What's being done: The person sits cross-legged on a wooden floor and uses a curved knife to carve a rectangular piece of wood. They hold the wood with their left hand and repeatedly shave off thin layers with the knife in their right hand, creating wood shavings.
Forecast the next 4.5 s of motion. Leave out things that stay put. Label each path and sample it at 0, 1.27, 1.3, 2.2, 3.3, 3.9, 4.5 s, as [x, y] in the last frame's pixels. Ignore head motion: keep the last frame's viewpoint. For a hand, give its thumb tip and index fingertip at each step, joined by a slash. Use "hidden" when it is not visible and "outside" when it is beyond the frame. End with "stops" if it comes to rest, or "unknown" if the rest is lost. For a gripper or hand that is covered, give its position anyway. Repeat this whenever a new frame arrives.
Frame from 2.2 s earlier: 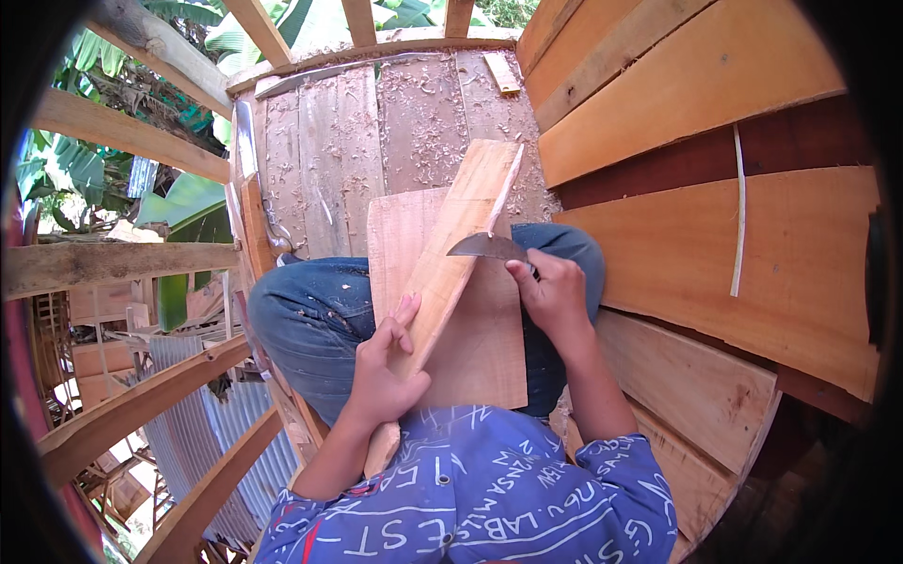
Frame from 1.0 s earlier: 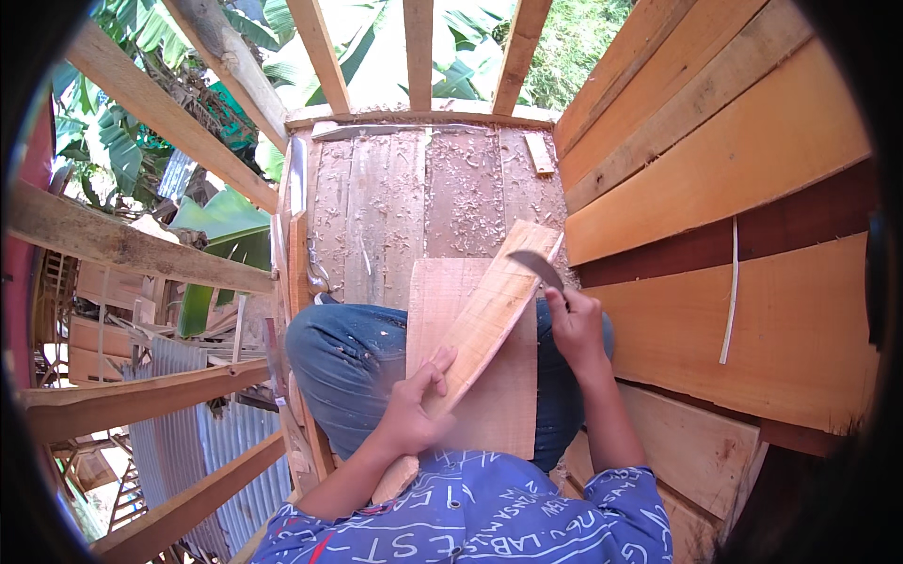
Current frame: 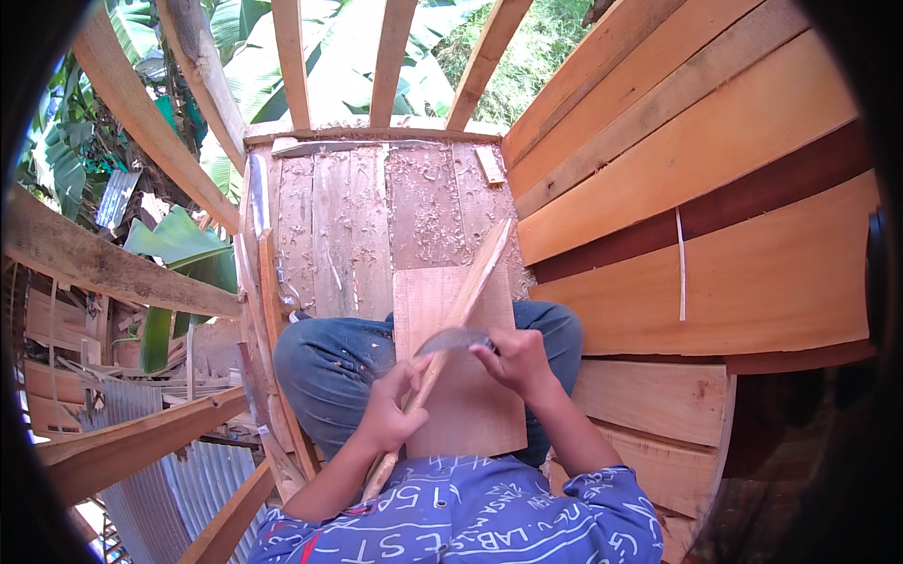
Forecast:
curved knife: [459, 338] [492, 339] [484, 342] [477, 327] [454, 328] [456, 340] [508, 293]
long narrow wooden plank: [451, 327] [462, 339] [459, 338] [464, 343] [454, 348] [457, 348] [468, 344]
left hand: [422, 409]/[408, 390] [437, 424]/[426, 401] [435, 423]/[424, 399] [439, 428]/[430, 394] [437, 424]/[429, 390] [444, 420]/[435, 384] [447, 427]/[439, 393]
right hand: [484, 322]/[504, 333] [500, 355]/[497, 362] [496, 358]/[497, 367] [486, 337]/[500, 345] [472, 338]/[484, 348] [471, 355]/[493, 359] [512, 315]/[524, 332]

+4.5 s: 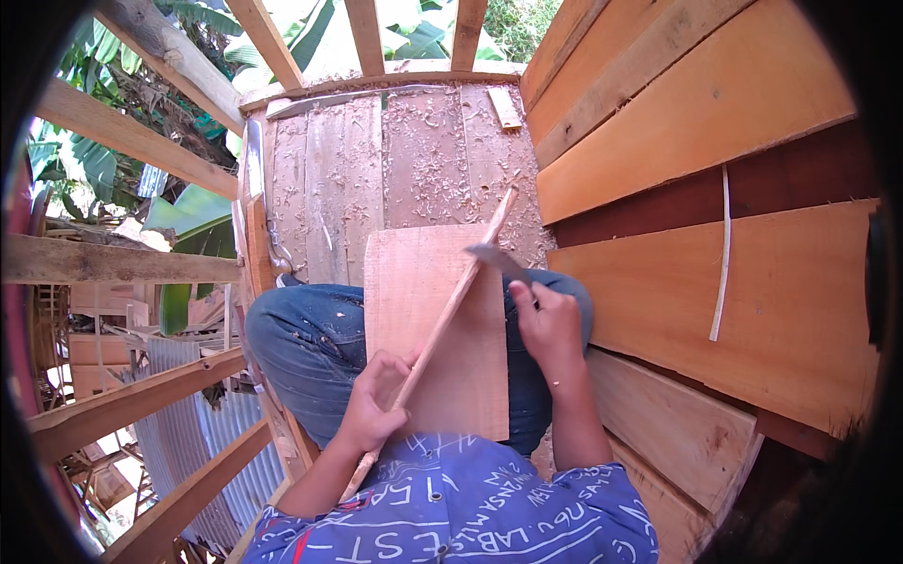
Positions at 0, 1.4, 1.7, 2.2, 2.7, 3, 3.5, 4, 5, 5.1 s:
curved knife: [501, 262] [481, 295] [485, 296] [485, 294] [484, 293] [483, 292] [483, 293] [484, 295] stops
left hand: [407, 415]/[403, 375] [415, 407]/[411, 375] [419, 405]/[412, 375] [421, 403]/[414, 375] [422, 402]/[415, 377] [421, 402]/[414, 378] [421, 402]/[413, 376] [423, 401]/[414, 378] [429, 401]/[416, 379] [431, 401]/[418, 379]
right hand: [501, 292]/[521, 311] [485, 317]/[493, 333] [490, 318]/[495, 334] [490, 317]/[496, 334] [490, 316]/[496, 333] [490, 317]/[494, 333] [491, 315]/[498, 334] [491, 317]/[498, 334] [490, 324]/[497, 330] [491, 324]/[497, 330]

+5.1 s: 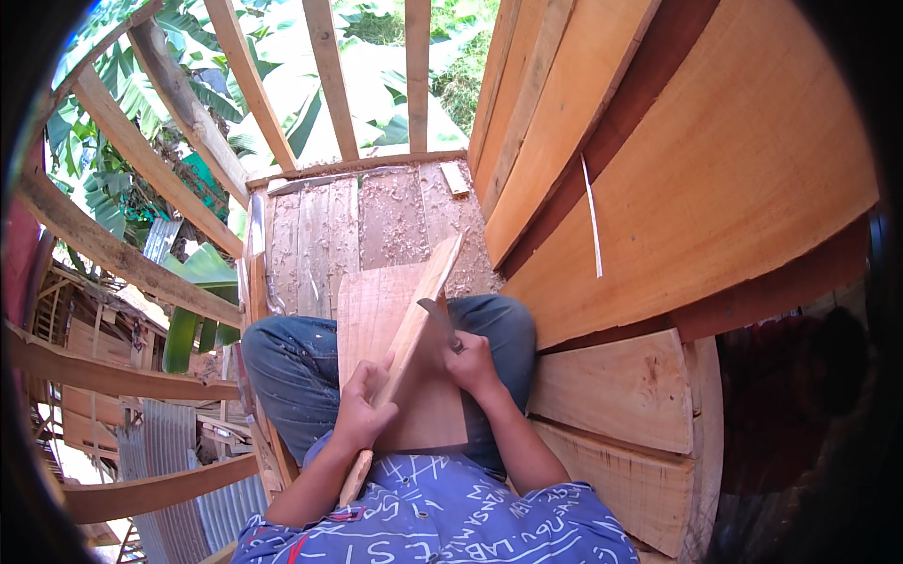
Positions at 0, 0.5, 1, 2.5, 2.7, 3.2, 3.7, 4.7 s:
curved knife: [440, 319] [440, 318] [425, 331] [428, 296] [448, 277] [412, 334] [438, 300] [442, 291]
left hand: [393, 405]/[381, 384] [392, 405]/[381, 385] [390, 408]/[381, 384] [374, 408]/[371, 375] [374, 409]/[371, 376] [374, 410]/[372, 374] [377, 410]/[372, 378] [381, 409]/[375, 379]
right hand: [443, 341]/[450, 347] [442, 337]/[449, 346] [436, 336]/[446, 347] [424, 319]/[448, 332] [447, 299]/[459, 316] [434, 324]/[451, 341] [430, 332]/[457, 345] [434, 318]/[459, 333]

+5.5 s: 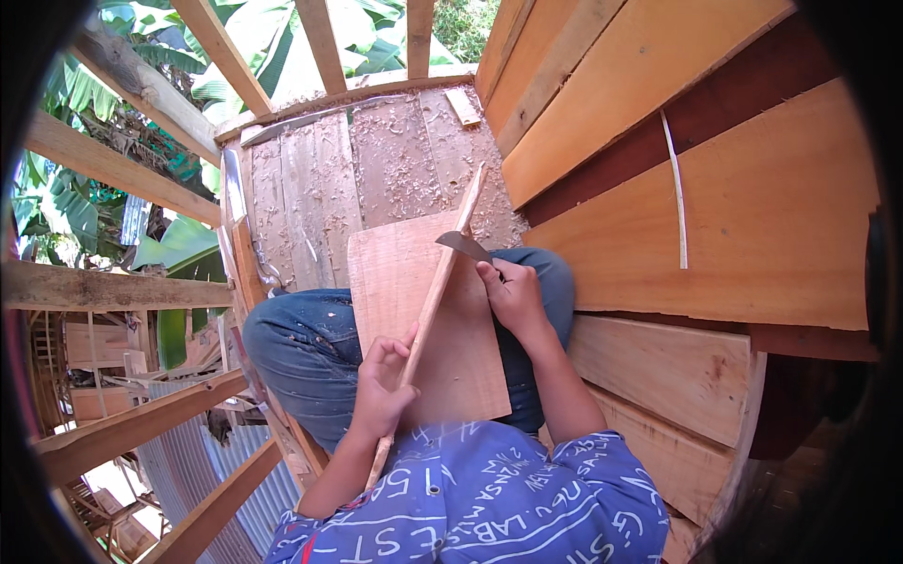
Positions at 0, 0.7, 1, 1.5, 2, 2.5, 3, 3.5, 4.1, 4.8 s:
curved knife: [468, 245] [461, 256] [446, 284] [455, 245] [444, 265] [443, 261] [452, 238] [449, 237] [454, 228] [419, 273]
long narrow wooden plank: [429, 307] [432, 308] [425, 316] [423, 307] [419, 308] [419, 308] [419, 310] [418, 307] [421, 306] [409, 308]
left hand: [413, 392]/[402, 355] [414, 389]/[404, 351] [412, 394]/[402, 358] [408, 393]/[399, 352] [399, 389]/[393, 354] [399, 384]/[393, 352] [402, 388]/[395, 355] [403, 389]/[395, 355] [403, 387]/[396, 352] [396, 382]/[388, 348]
right hand: [466, 277]/[482, 298] [468, 278]/[480, 301] [456, 298]/[469, 303] [459, 273]/[478, 285] [450, 281]/[464, 290] [449, 278]/[459, 283] [456, 265]/[470, 276] [452, 267]/[469, 278] [451, 260]/[472, 270] [434, 287]/[448, 293]

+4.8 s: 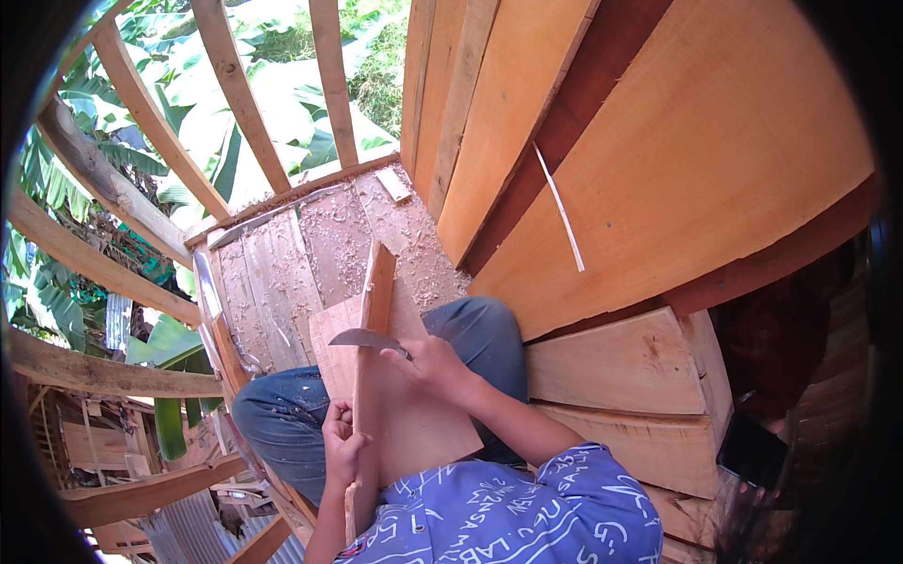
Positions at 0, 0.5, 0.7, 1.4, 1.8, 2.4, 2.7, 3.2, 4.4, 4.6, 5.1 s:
curved knife: [371, 340] [417, 351] [418, 365] [410, 307] [424, 267] [425, 229] [423, 238] [409, 248] [370, 320] [368, 329] [363, 351]
long narrow wooden plank: [368, 371] [392, 389] [394, 385] [388, 376] [377, 364] [380, 369] [378, 377] [363, 391] [364, 376] [367, 377] [372, 372]
left hand: [369, 437]/[357, 408] [393, 455]/[376, 425] [393, 455]/[380, 430] [369, 409]/[370, 392] [369, 319]/[345, 293] [360, 325]/[335, 317] [374, 328]/[355, 313] [361, 402]/[364, 359] [362, 416]/[364, 370] [367, 412]/[366, 373] [378, 411]/[371, 372]
right hand: [385, 349]/[402, 353] [425, 377]/[433, 379] [424, 384]/[434, 382] [416, 325]/[423, 324] [410, 287]/[419, 308] [404, 256]/[397, 264] [405, 258]/[394, 264] [388, 271]/[387, 285] [375, 352]/[399, 354] [385, 334]/[408, 341] [383, 334]/[403, 344]

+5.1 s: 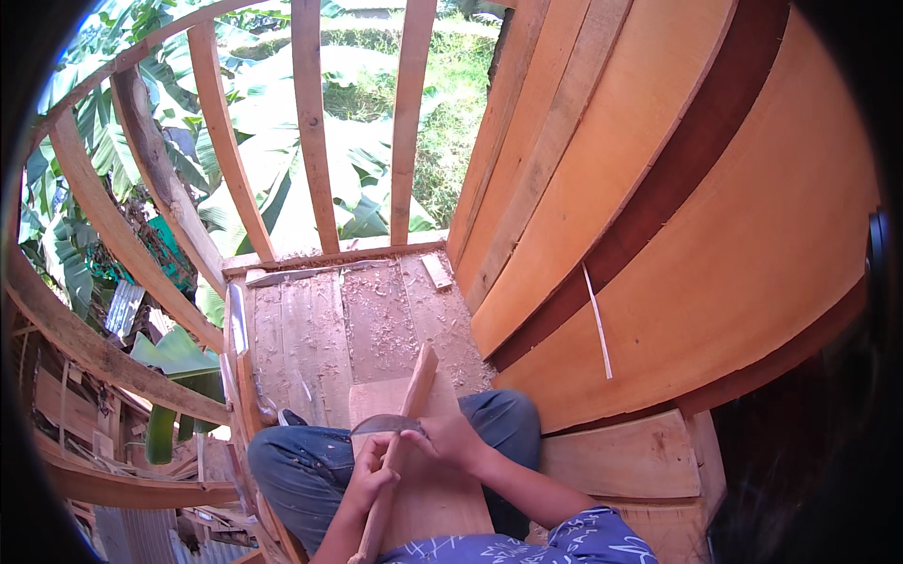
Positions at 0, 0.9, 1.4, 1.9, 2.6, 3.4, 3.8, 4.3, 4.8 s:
curved knife: [391, 423] [412, 431] [457, 392] [457, 418] [450, 459] [479, 429] [446, 479] [449, 473] [449, 467]
long narrow wooden plank: [397, 443] [406, 454] [391, 439] [399, 436] [413, 444] stops
left hand: [397, 478]/[395, 443] [401, 484]/[400, 448] [378, 474]/[373, 442] [405, 475]/[405, 438] [403, 532]/[393, 458] [396, 533]/[375, 464] stops
right hand: [415, 411]/[429, 423] [427, 437]/[439, 447] [461, 412]/[459, 447] [455, 431]/[460, 462] [454, 470]/[482, 480] [480, 451]/[513, 467] [458, 481]/[497, 490] [458, 479]/[498, 485] [460, 474]/[496, 479]

